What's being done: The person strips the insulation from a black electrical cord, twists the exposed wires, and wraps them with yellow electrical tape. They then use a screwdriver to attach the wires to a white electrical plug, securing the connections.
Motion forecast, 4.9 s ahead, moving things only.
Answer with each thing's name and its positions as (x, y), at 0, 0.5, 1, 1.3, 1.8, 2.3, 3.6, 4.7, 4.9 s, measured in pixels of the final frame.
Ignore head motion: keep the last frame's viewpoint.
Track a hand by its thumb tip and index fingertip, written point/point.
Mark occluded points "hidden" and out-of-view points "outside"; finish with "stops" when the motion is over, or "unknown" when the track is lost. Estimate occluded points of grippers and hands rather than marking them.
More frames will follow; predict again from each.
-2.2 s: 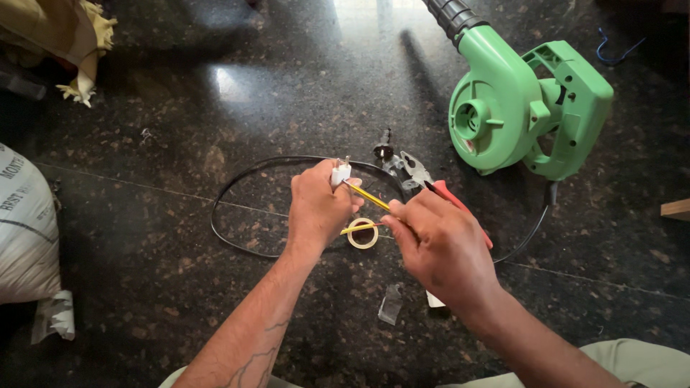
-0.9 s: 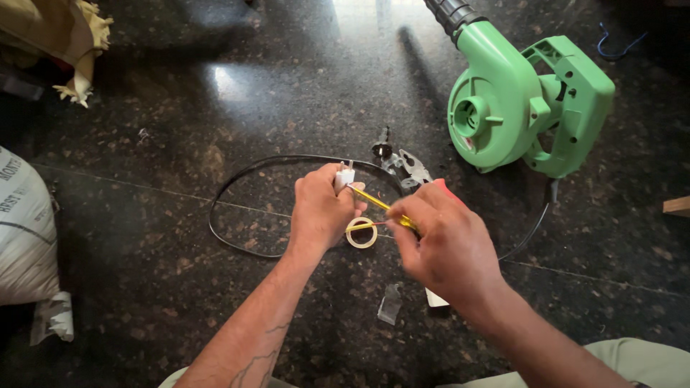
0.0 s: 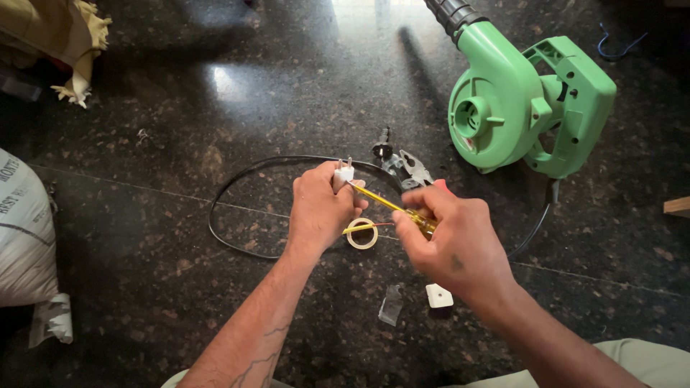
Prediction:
yellow screwdriver: (401, 211) (398, 209) (402, 205) (403, 205) (409, 233) (399, 229) stops
white plug body: (341, 178) (341, 178) (345, 181) (345, 184) (354, 176) (377, 194) (393, 205) (364, 178) (366, 180)
white square plug cover: (346, 176) (346, 176) (350, 180) (350, 183) (356, 173) (379, 192) (396, 204) (366, 176) (368, 177)
metal plug pin: (349, 162) (349, 162) (355, 166) (354, 169) (358, 159) (383, 172) hidden (373, 159) (375, 161)
metal plug pin: (341, 163) (341, 163) (345, 166) (345, 169) (346, 161) (371, 174) hidden (361, 157) (364, 158)
tiny screw: hidden hidden hidden hidden hidden (379, 192) hidden hidden (387, 271)
left hand: (346, 183)/(355, 179) (348, 183)/(355, 175) (351, 187)/(359, 185) (355, 190)/(360, 183) (366, 177)/(372, 177) (359, 168)/(390, 183) (392, 189)/(407, 209) (350, 162)/(371, 163) (352, 163)/(374, 165)
right hand: (402, 221)/(408, 206) (397, 221)/(400, 205) (401, 214)/(408, 201) (404, 217)/(409, 202) (422, 240)/(431, 233) (413, 232)/(428, 223) (396, 212)/(413, 197) (396, 268)/(403, 270) (408, 264)/(405, 263)

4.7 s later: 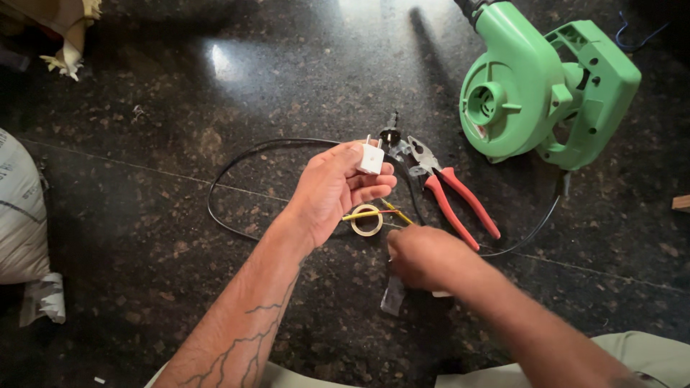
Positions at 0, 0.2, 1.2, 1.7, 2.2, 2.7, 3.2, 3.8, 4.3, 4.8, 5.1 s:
white plug body: (370, 163) (372, 164) (390, 189) (373, 179) (378, 183) (395, 199) (397, 205) (398, 211) (398, 218) (399, 226) (385, 248)
white square plug cover: (372, 160) (374, 161) (397, 189) (412, 241) (407, 245) stops
metal plug pin: (379, 143) (382, 145) (381, 157) (380, 163) (386, 166) (406, 186) (408, 191) (413, 189) hidden hidden hidden
metal plug pin: (368, 140) (371, 141) (369, 156) (368, 163) (376, 164) (396, 182) (398, 187) (399, 193) (397, 203) (402, 211) (406, 206)
left hand: (356, 145)/(377, 147) (359, 146)/(380, 149) (380, 166)/(402, 176) (361, 157)/(380, 163) (368, 168)/(386, 166) (395, 195)/(408, 189) (399, 201)/(413, 197) (395, 209)/(409, 201) (393, 215)/(408, 209) (389, 222)/(400, 217) (374, 237)/(386, 236)
right hand: (398, 256)/(405, 258) (411, 252)/(407, 250) (402, 209)/(398, 175) (415, 262)/(412, 227) (417, 268)/(418, 237) (411, 186)/(406, 185) (409, 192)/(406, 197) (419, 178)/(418, 183) (400, 201)/(398, 206) (406, 205)/(410, 212) (411, 199)/(412, 204)

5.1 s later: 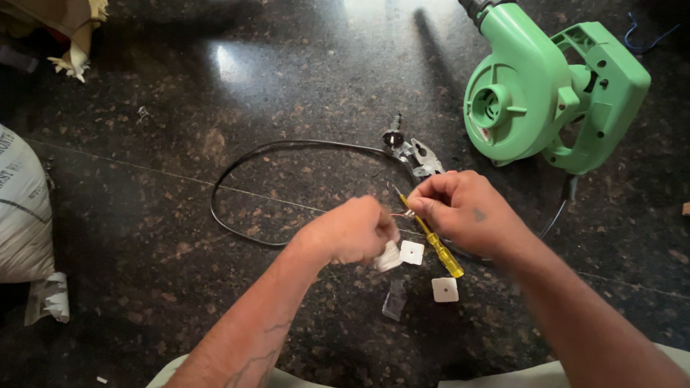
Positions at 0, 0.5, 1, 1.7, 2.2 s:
white plug body: (388, 255) (368, 268) stops
metal plug pin: (410, 212) (409, 212) (407, 208) (406, 231) (392, 238)
left hand: (377, 244)/(390, 242) (362, 254)/(369, 252) (402, 216)/(405, 216) (392, 238)/(394, 243) (377, 239)/(375, 252)
right hand: (416, 205)/(416, 210) (413, 204)/(412, 212) (411, 200)/(405, 206) (426, 184)/(410, 186) (427, 184)/(419, 178)

